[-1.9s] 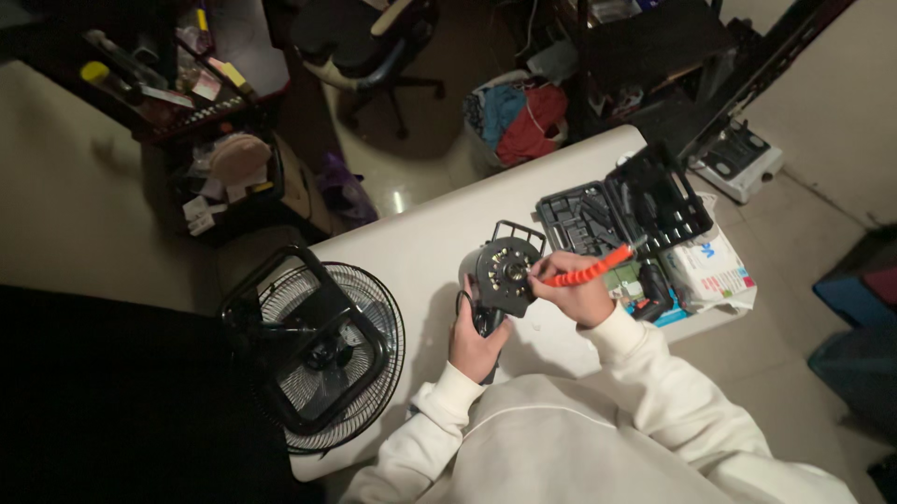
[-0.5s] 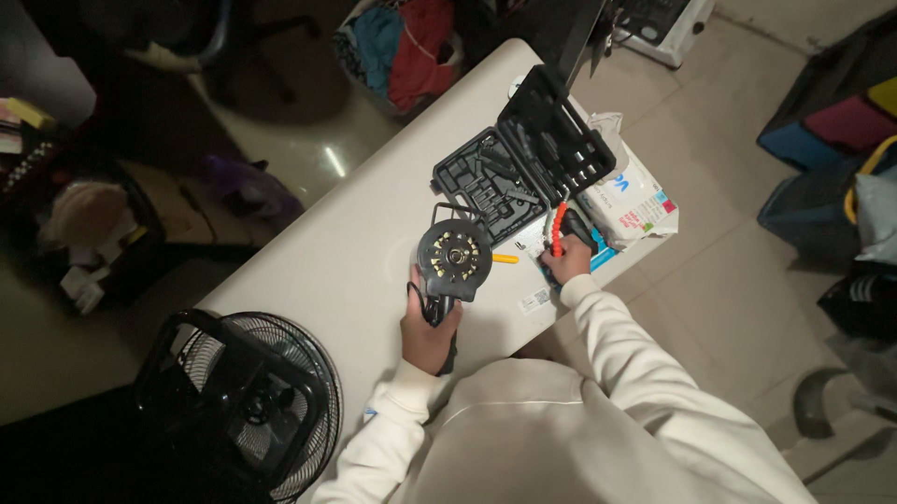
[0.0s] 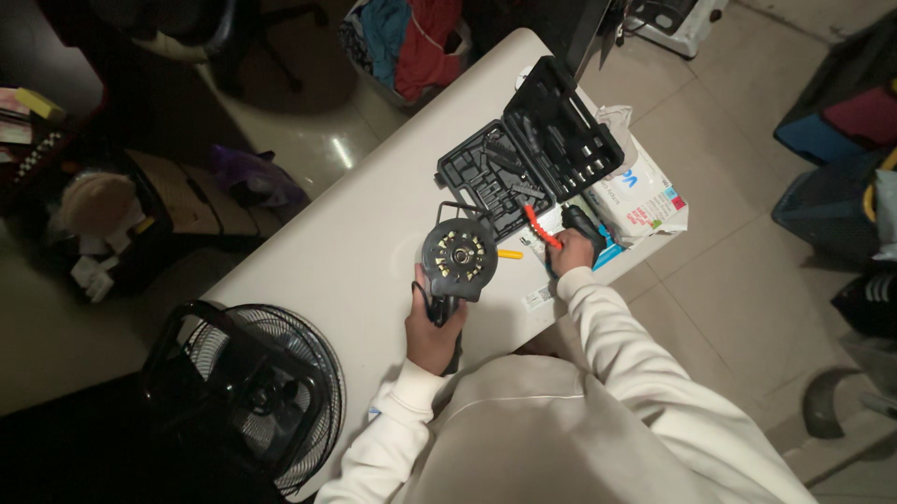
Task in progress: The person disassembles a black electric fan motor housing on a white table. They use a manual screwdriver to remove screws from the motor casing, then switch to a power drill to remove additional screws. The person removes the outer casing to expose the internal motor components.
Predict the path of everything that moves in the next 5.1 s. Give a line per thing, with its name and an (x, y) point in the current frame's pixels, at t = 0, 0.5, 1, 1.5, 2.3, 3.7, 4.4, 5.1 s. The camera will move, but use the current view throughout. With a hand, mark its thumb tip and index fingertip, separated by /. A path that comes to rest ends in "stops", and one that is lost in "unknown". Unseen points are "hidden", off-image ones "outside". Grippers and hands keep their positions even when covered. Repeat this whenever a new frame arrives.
black fan motor housing: (457, 262) (445, 268) (424, 302) (381, 342) (382, 353) (385, 354) (383, 355) (377, 359)
orange flexible screwdriver shaft: (538, 228) (615, 203) (550, 227) (460, 297) (458, 319) (446, 352) (452, 345) (445, 346)
left hand: (463, 302)/(418, 262) (453, 310)/(409, 270) (435, 351)/(385, 304) (402, 389)/(338, 350) (405, 404)/(340, 362) (414, 398)/(341, 368) (410, 399)/(338, 367) (405, 403)/(331, 373)
right hand: (549, 240)/(553, 238) (599, 217)/(590, 230) (504, 251)/(502, 229) (428, 316)/(415, 302) (423, 336)/(411, 328) (409, 368)/(402, 349) (401, 360)/(405, 343) (419, 349)/(413, 346)

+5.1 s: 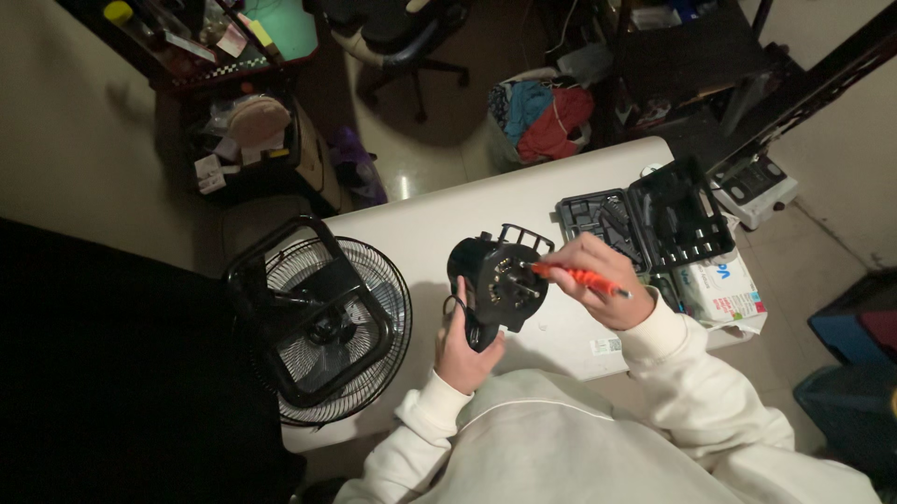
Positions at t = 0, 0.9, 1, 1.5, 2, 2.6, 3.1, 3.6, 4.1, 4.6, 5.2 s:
black fan motor housing: (498, 281) (481, 274) (478, 275) (471, 272) (469, 271) (470, 273) (474, 274) (476, 276) (492, 280) stops
orange flexible screwdriver shaft: (580, 277) (568, 278) (568, 276) (564, 269) (562, 273) (564, 262) (556, 266) (582, 267) (599, 267) (622, 271) (621, 268)
left hand: (498, 331)/(458, 274) (487, 325)/(445, 271) (486, 326)/(444, 273) (482, 323)/(441, 274) (479, 324)/(442, 277) (479, 326)/(445, 277) (482, 330)/(448, 277) (482, 328)/(449, 277) (491, 333)/(463, 275) stops
right hand: (553, 274)/(554, 267) (572, 285)/(579, 279) (574, 284)/(577, 281) (581, 280)/(580, 258) (595, 285)/(586, 276) (585, 286)/(585, 275) (551, 276)/(579, 275) (549, 284)/(550, 275) (552, 281)/(552, 263) (546, 286)/(547, 277) (541, 290)/(540, 285)

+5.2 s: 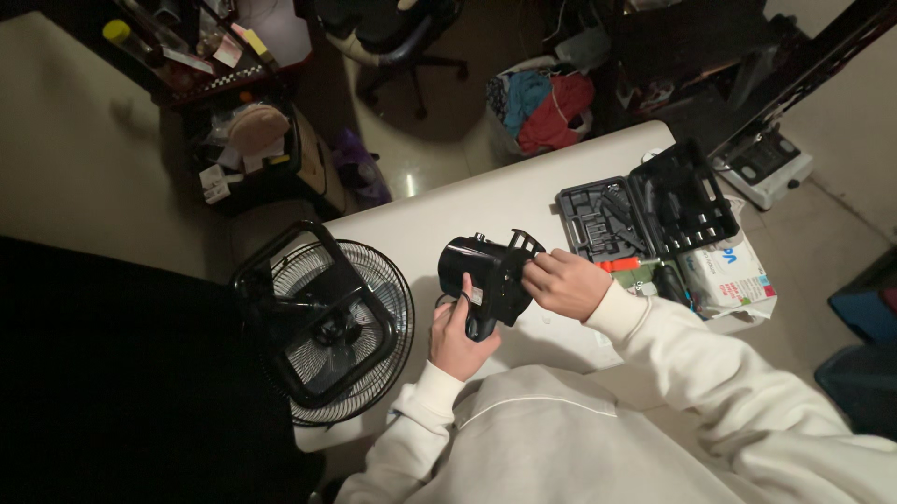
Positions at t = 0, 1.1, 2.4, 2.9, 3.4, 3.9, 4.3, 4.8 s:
black fan motor housing: (486, 279) (512, 288) (525, 285) (525, 286) (526, 295) (508, 307) (496, 308) (502, 315)
orange flexible screwdriver shaft: (605, 266) (575, 307) (575, 307) (575, 307) (575, 307) (575, 307) (539, 389) (543, 326)
left hand: (493, 330)/(466, 273) (507, 336)/(497, 300) (469, 306)/(467, 285) (450, 273)/(458, 270) (469, 258)/(482, 250) (464, 273)/(502, 271) (444, 278)/(467, 282) (455, 282)/(485, 271)
right hand: (541, 287)/(539, 282) (556, 256)/(524, 243) (551, 259)/(559, 268) (548, 246)/(560, 255) (546, 255)/(563, 261) (520, 246)/(526, 248) (549, 323)/(539, 323) (549, 300)/(531, 283)

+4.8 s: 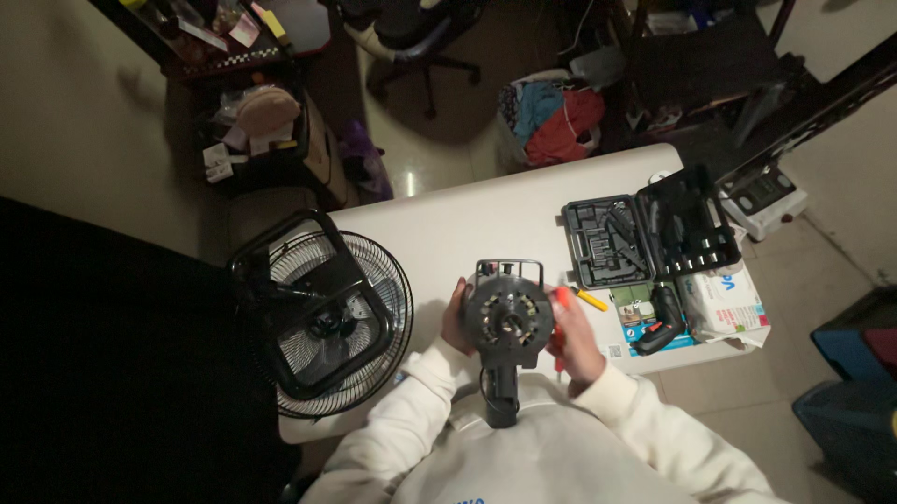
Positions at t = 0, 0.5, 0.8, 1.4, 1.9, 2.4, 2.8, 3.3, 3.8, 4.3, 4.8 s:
black fan motor housing: (506, 316) (505, 299) (503, 294) (483, 274) (490, 286) (492, 286) (490, 288) (487, 285) (486, 287) (482, 291) (472, 294)
orange flexible screwdriver shaft: (561, 330) (542, 337) (543, 297) (598, 287) (590, 264) (560, 283) (557, 297) (556, 305) (558, 293) (552, 271) (542, 306)
yellow screwdriver: (590, 298) (590, 298) (590, 298) (590, 298) (590, 298) (590, 298) (590, 298) (590, 298) (590, 298) (590, 298) (575, 283)
left hand: (462, 280)/(493, 272) (462, 294)/(467, 270) (475, 295)/(471, 254) (455, 279)/(446, 247) (468, 290)/(453, 252) (482, 296)/(454, 255) (480, 298)/(455, 258) (485, 301)/(452, 259) (493, 301)/(453, 259) (457, 292)/(451, 262) (445, 295)/(443, 265)
right hand: (557, 305)/(539, 287) (544, 285)/(523, 270) (540, 275)/(526, 266) (605, 249)/(594, 235) (558, 270)/(549, 259) (536, 282)/(539, 271) (530, 292)/(534, 281) (527, 297)/(536, 284) (529, 284)/(538, 275) (550, 298)/(553, 295) (584, 283)/(583, 276)

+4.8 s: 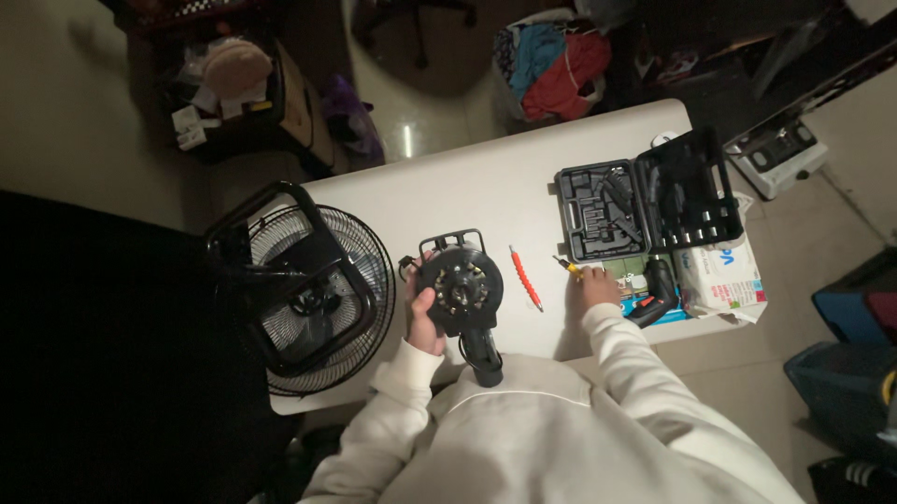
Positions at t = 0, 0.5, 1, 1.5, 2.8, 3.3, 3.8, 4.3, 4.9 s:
black fan motor housing: (460, 290) (483, 291) (484, 298) (477, 296) (470, 294) (470, 295) (473, 296) (488, 310) (489, 309)
yellow screwdriver: (573, 269) (578, 298) (546, 333) (526, 334) (530, 330) (542, 338) (543, 325) (555, 356) (554, 343)
left hand: (430, 293)/(430, 256) (460, 305)/(444, 256) (468, 315)/(443, 262) (480, 320)/(442, 264) (480, 321)/(427, 266) (479, 319)/(427, 266) (479, 319)/(429, 266) (491, 330)/(446, 275) (488, 328)/(446, 273)
right hand: (583, 268)/(583, 261) (592, 304)/(599, 293) (556, 333)/(564, 318) (528, 343)/(536, 326) (542, 347)/(534, 316) (545, 343)/(534, 324) (551, 336)/(533, 307) (560, 370)/(538, 346) (546, 348)/(545, 323)

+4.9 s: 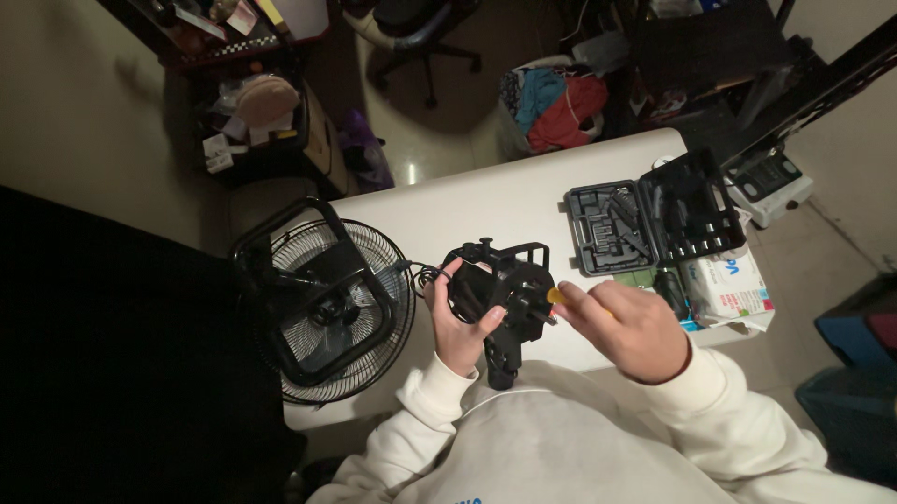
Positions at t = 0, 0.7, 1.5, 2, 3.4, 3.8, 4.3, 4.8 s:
black fan motor housing: (500, 294) (499, 298) (498, 299) (500, 300) (504, 301) (505, 300) (514, 298) (572, 307)
yellow screwdriver: (568, 301) (548, 295) (550, 296) (540, 294) hidden hidden (649, 233) (676, 302)
left hand: (501, 311)/(459, 263) (491, 306)/(463, 266) (491, 307)/(466, 269) (490, 306)/(465, 268) (492, 304)/(471, 268) (492, 304)/(473, 267) (489, 295)/(484, 265) (548, 294)/(550, 271)
right hand: (558, 317)/(557, 290) (550, 314)/(545, 293) (545, 318)/(546, 296) (551, 311)/(542, 294) (533, 297)/(525, 279) (540, 300)/(523, 281) (622, 228)/(623, 225) (657, 293)/(662, 290)

